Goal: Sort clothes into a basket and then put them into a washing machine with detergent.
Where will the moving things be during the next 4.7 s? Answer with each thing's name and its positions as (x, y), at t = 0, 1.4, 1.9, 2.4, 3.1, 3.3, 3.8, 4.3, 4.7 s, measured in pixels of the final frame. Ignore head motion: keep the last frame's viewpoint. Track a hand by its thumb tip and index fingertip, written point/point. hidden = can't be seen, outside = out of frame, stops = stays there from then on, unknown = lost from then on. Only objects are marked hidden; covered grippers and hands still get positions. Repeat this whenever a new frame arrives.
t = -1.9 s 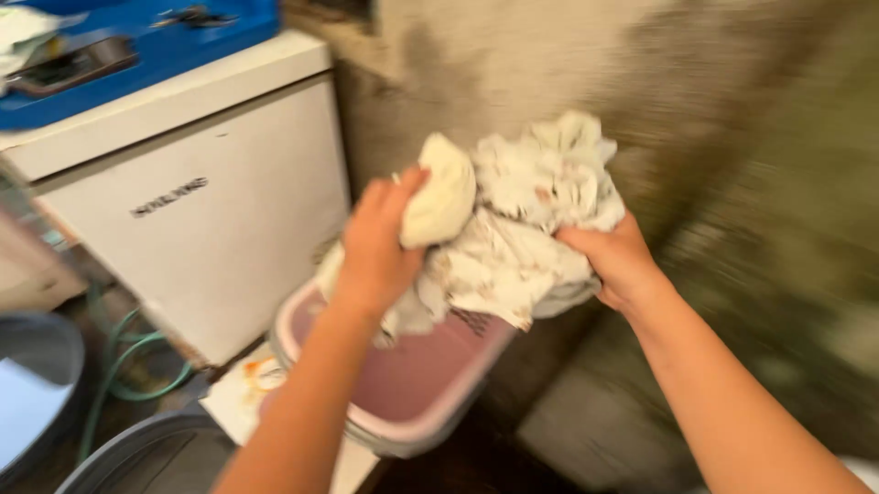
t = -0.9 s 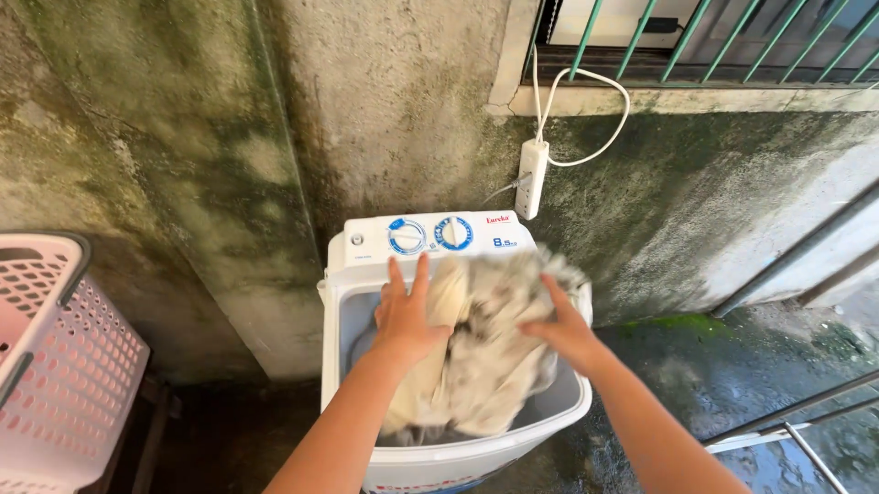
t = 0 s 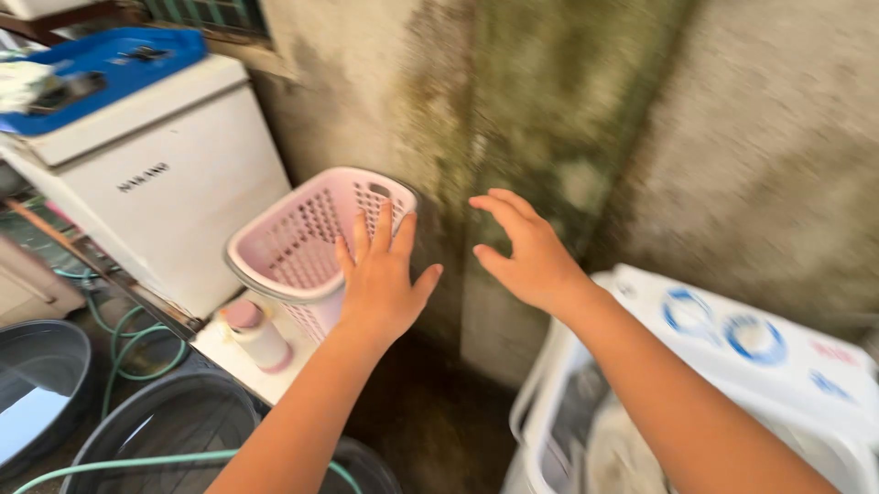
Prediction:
strip of Ariel detergent sachets: (22, 85) (10, 62) (3, 75) outside outside (128, 2) (259, 180) (278, 196) (193, 137)
small crumpled white sachet: hidden hidden hidden hidden outside outside (342, 135) (385, 206) (290, 134)
left hand: (438, 273)/(410, 216) outside (3, 86)/outside (6, 95)/outside outside/(64, 12) (80, 35)/(137, 52) (240, 160)/(235, 143) (273, 174)/(263, 157) (180, 120)/(161, 103)
right hand: (483, 255)/(478, 206) (48, 52)/(31, 36) (19, 90)/(25, 50) outside outside outside (370, 166)/(367, 151) (393, 220)/(399, 216) (312, 153)/(313, 155)

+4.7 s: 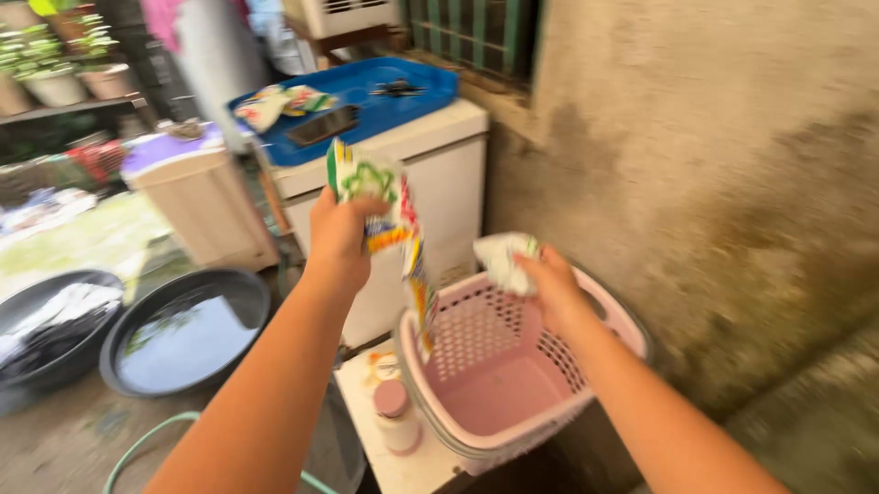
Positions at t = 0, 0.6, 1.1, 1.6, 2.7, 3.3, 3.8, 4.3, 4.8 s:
strip of Ariel detergent sachets: (391, 226) (237, 105) (237, 103) (456, 166) outside outside outside outside outside
small crumpled white sachet: (507, 261) (313, 76) (254, 36) (284, 66) hidden hidden hidden hidden hidden
left hand: (383, 212)/(371, 185) (224, 82)/(207, 61) (236, 88)/(229, 67) (402, 109)/(416, 106) outside outside outside outside outside
right hand: (517, 261)/(516, 258) (327, 82)/(329, 84) (277, 68)/(277, 72) (500, 83)/(494, 84) outside outside outside outside outside

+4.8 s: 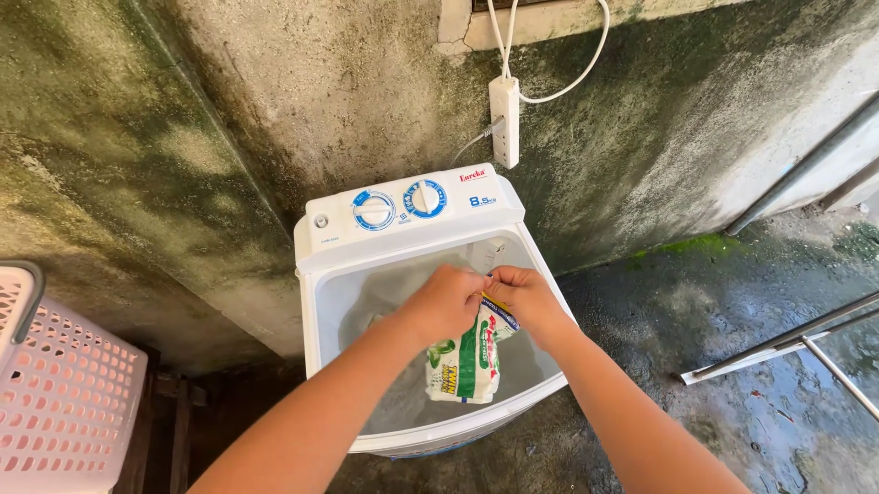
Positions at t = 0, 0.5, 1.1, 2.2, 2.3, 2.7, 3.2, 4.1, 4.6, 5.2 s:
strip of Ariel detergent sachets: (467, 354) (466, 367) (459, 361) (484, 338) (483, 331) (486, 347) (492, 311) (486, 340) (486, 329) (467, 316)
left hand: (475, 297)/(484, 293) (474, 316)/(474, 314) (469, 323)/(464, 316) (476, 323)/(476, 311) (481, 303)/(479, 296) (495, 318)/(483, 314) (490, 278)/(486, 275) (491, 308)/(485, 305) (503, 302)/(494, 304) (461, 292)/(458, 290)
right hand: (485, 281)/(482, 293) (493, 341)/(492, 331) (476, 319)/(486, 320) (493, 319)/(489, 312) (492, 300)/(490, 298) (507, 312)/(499, 304) (499, 269)/(494, 269) (498, 302)/(493, 297) (510, 277)/(505, 276) (525, 252)/(524, 258)

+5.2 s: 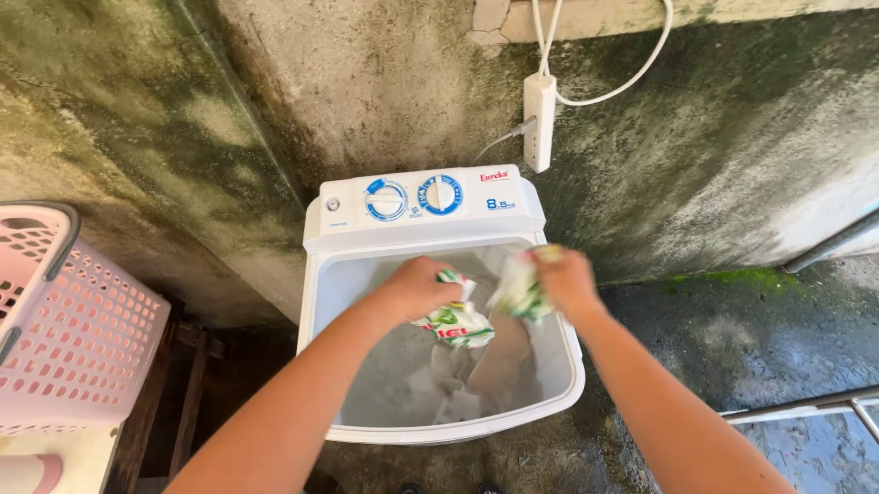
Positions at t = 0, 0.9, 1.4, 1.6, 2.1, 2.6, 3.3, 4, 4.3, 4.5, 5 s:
strip of Ariel detergent sachets: (457, 318) (464, 318) (476, 296) (441, 297) (433, 286) (434, 292) (430, 300) (472, 276) (467, 269) (461, 278) (460, 314)
single torn Ariel sachet: (519, 285) (498, 281) (498, 253) (489, 254) (472, 219) (483, 250) (482, 254) (518, 273) (536, 271) (553, 275) hidden
left hand: (453, 293)/(453, 290) (480, 250)/(465, 264) (486, 221)/(479, 236) (469, 223)/(453, 244) (450, 216)/(433, 234) (455, 221)/(443, 228) (457, 231)/(443, 236) (464, 271)/(456, 249) (462, 264)/(452, 247) (466, 272)/(458, 247) (469, 302)/(462, 271)
right hand: (532, 259)/(531, 265) (511, 238)/(509, 246) (497, 270)/(496, 253) (505, 251)/(508, 241) (478, 238)/(499, 237) (485, 247)/(501, 242) (480, 259)/(469, 220) (504, 222)/(489, 218) (508, 236)/(508, 233) (537, 222)/(543, 242) (485, 269)/(481, 261)

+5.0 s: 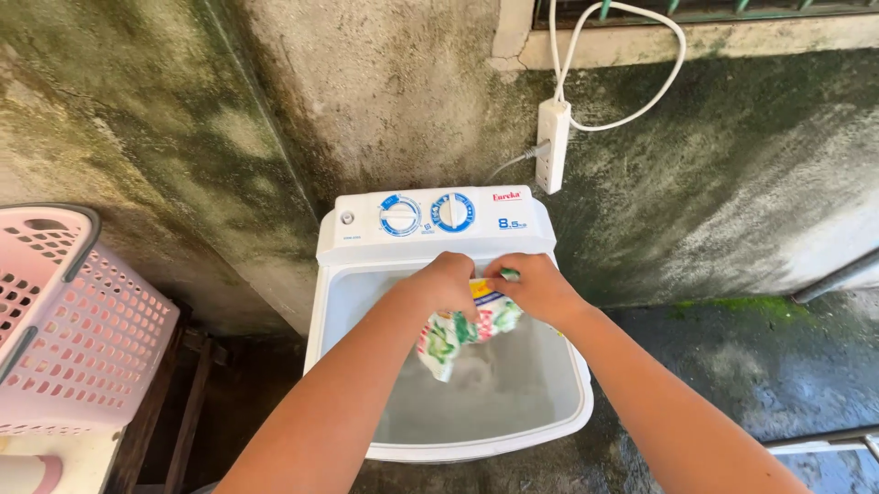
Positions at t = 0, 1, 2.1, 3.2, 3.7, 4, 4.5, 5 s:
strip of Ariel detergent sachets: (467, 327) (466, 331) (480, 338) (498, 347) (489, 354) (498, 363) (490, 362) (476, 371)
left hand: (477, 314)/(471, 284) (472, 299)/(473, 291) (480, 301)/(483, 295) (477, 305)/(480, 303) (471, 325)/(457, 313) (467, 344)/(458, 337) (463, 338)/(457, 334) (448, 357)/(440, 359)
right hand: (494, 283)/(491, 274) (481, 295)/(480, 291) (484, 293)/(484, 298) (490, 292)/(484, 294) (482, 338)/(478, 322) (483, 339)/(479, 328) (482, 334)/(481, 351) (475, 339)/(469, 345)

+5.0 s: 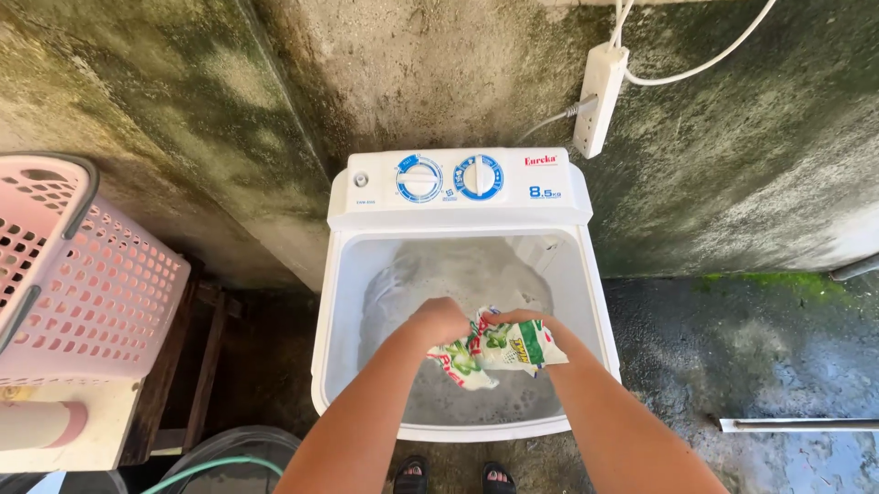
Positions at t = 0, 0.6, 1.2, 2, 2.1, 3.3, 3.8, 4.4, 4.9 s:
strip of Ariel detergent sachets: (492, 349) (495, 351) (490, 345) (488, 368) (490, 372) (490, 349) (480, 324) (485, 328) (511, 335)
left hand: (462, 332)/(453, 332) (482, 333)/(474, 324) (487, 324)/(467, 312) (478, 333)/(470, 335) (481, 332)/(471, 333) (468, 324)/(464, 326) (460, 303)/(451, 306) (446, 310)/(444, 317) (470, 321)/(471, 331)
right hand: (493, 316)/(485, 322) (504, 324)/(503, 332) (502, 314)/(499, 329) (486, 324)/(488, 330) (489, 327)/(493, 331) (515, 308)/(507, 316) (553, 312)/(548, 316) (554, 274)/(555, 261) (540, 267)/(539, 229)

